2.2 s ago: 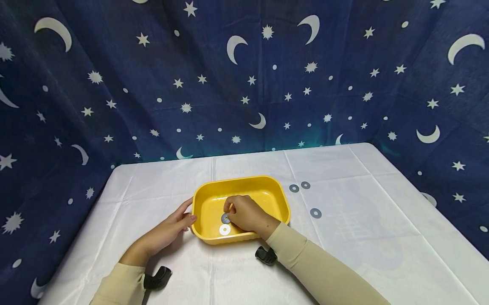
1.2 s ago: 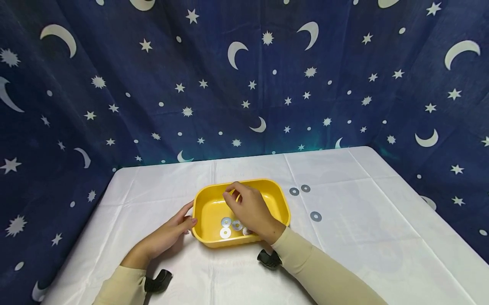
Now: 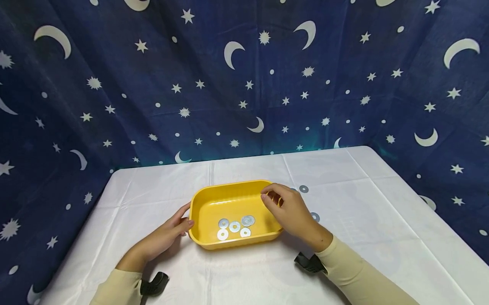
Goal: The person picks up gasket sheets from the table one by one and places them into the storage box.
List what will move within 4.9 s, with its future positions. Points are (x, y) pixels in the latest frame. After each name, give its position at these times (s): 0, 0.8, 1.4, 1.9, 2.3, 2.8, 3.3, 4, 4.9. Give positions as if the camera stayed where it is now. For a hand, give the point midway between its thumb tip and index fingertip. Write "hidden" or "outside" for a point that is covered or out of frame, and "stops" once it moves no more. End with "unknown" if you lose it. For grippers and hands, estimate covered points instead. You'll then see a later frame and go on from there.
right hand: (263, 197) (284, 180) (293, 181) (293, 187) (292, 190) (292, 195) (294, 196) (295, 197) (297, 202)

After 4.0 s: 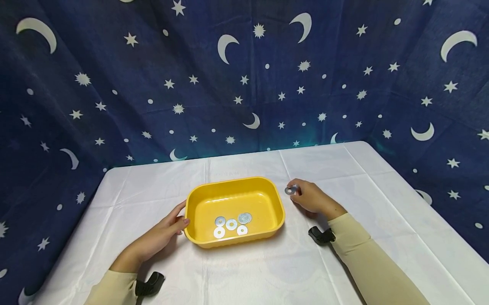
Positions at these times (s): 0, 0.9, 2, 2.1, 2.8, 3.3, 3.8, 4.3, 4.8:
silver metal washer gasket: (290, 191) (292, 197) (290, 197) (290, 197) (288, 192) (287, 186) (285, 185) (278, 188) (270, 193)
right hand: (292, 194) (294, 199) (293, 195) (292, 195) (290, 191) (291, 185) (287, 184) (281, 188) (272, 193)

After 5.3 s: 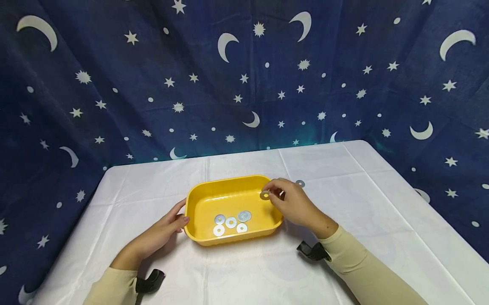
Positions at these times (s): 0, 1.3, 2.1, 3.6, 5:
silver metal washer gasket: (265, 195) (254, 205) (253, 215) (254, 219) (256, 220)
right hand: (266, 196) (257, 204) (253, 215) (255, 216) (255, 201)

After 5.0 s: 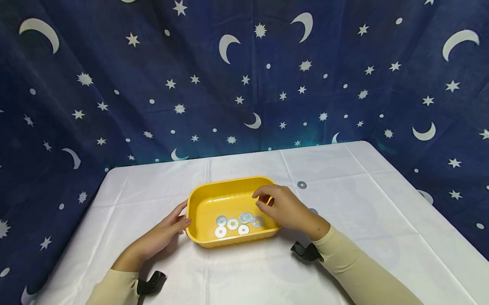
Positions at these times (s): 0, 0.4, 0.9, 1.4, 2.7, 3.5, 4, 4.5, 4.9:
right hand: (256, 203) (272, 187) (287, 179) (296, 178) (302, 185) (304, 188) stops

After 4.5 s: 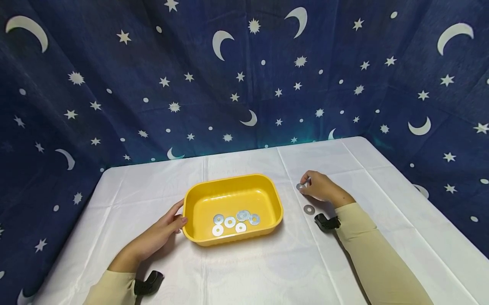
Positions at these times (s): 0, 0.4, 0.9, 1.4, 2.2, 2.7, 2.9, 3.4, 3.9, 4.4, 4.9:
silver metal washer gasket: (301, 186) (300, 187) (299, 187) (300, 188) (298, 188) (298, 189) (297, 189) (293, 188) (286, 185) (279, 184) (272, 186)
right hand: (304, 188) (303, 188) (303, 190) (303, 191) (300, 190) (299, 190) (299, 189) (294, 189) (286, 185) (280, 185) (273, 188)

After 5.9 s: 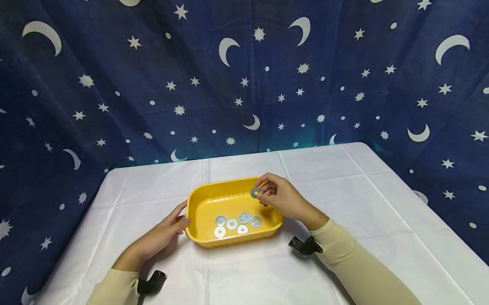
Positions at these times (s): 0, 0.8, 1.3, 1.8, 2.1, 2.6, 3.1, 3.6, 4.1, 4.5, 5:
silver metal washer gasket: (256, 192) (234, 200) (233, 209) (235, 212) stops
right hand: (257, 193) (236, 200) (235, 209) (236, 213) (236, 213) (237, 212) (236, 207) (254, 195) (285, 191) (299, 190) (304, 202)

